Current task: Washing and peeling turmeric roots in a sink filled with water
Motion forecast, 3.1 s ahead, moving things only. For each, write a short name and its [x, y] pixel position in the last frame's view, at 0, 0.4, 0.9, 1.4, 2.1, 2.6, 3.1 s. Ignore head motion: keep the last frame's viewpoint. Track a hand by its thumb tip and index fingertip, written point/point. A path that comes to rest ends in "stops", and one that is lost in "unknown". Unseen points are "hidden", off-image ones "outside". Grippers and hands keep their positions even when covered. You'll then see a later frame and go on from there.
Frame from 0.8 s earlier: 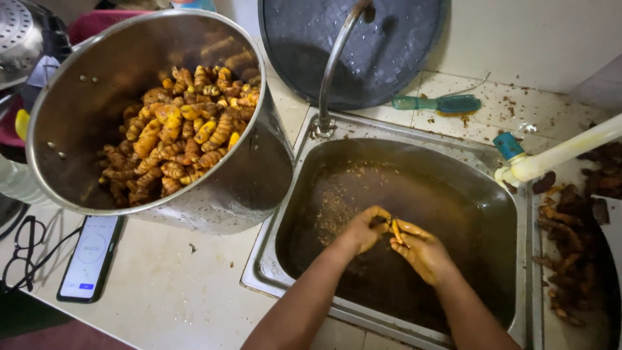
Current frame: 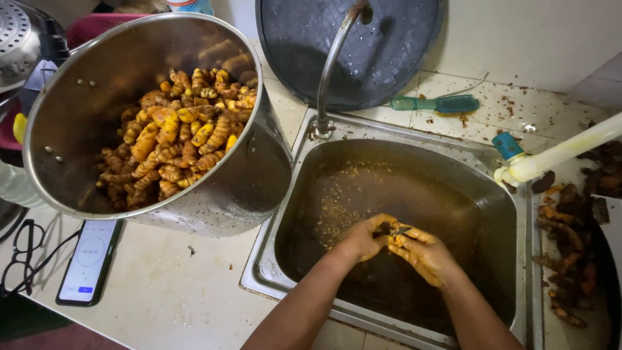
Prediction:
small peeling knife: [391, 229] [387, 230] [387, 225] [390, 230] [379, 222] [388, 227] [381, 220]
left hand: [391, 237]/[396, 221] [394, 237]/[396, 214] [388, 235]/[392, 224] [390, 237]/[394, 222] [390, 225]/[392, 218] [393, 235]/[395, 218] [388, 224]/[392, 216]

